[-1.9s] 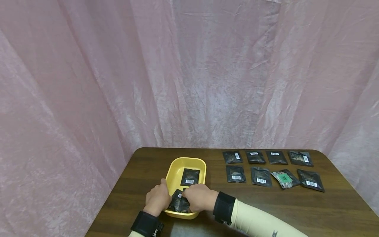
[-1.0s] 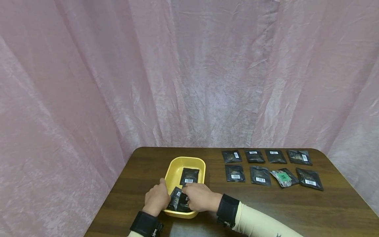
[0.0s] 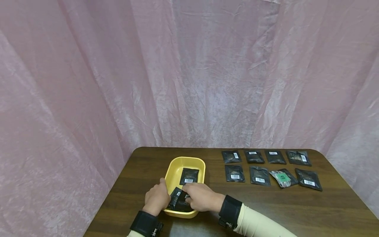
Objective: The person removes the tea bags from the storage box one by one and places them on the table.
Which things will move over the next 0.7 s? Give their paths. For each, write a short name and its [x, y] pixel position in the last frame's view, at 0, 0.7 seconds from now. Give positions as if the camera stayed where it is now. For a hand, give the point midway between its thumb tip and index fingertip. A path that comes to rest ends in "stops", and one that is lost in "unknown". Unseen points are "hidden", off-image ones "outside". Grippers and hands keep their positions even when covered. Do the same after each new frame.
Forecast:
black tea bag packet: [184, 200] [185, 188]
right hand: [183, 198] [186, 186]

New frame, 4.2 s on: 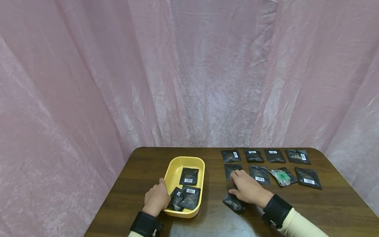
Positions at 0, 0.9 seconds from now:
black tea bag packet: [235, 201] [241, 193]
right hand: [228, 187] [185, 191]

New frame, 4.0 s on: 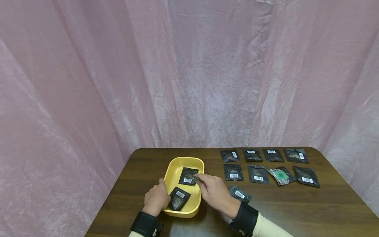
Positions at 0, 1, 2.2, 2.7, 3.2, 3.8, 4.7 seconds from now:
black tea bag packet: [197, 180] [253, 186] [256, 193] [254, 193] [250, 189] [261, 192] [261, 192]
right hand: [193, 178] [254, 187] [259, 197] [257, 195] [248, 190] [209, 175] [181, 178]

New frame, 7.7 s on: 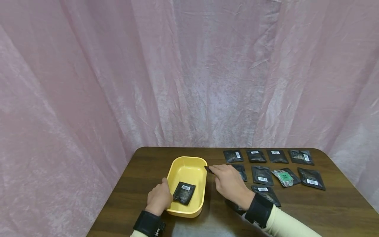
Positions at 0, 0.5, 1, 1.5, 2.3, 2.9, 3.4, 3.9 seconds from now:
black tea bag packet: hidden [249, 175] [276, 191] [288, 198] [289, 197] [290, 197] [292, 198] [294, 200]

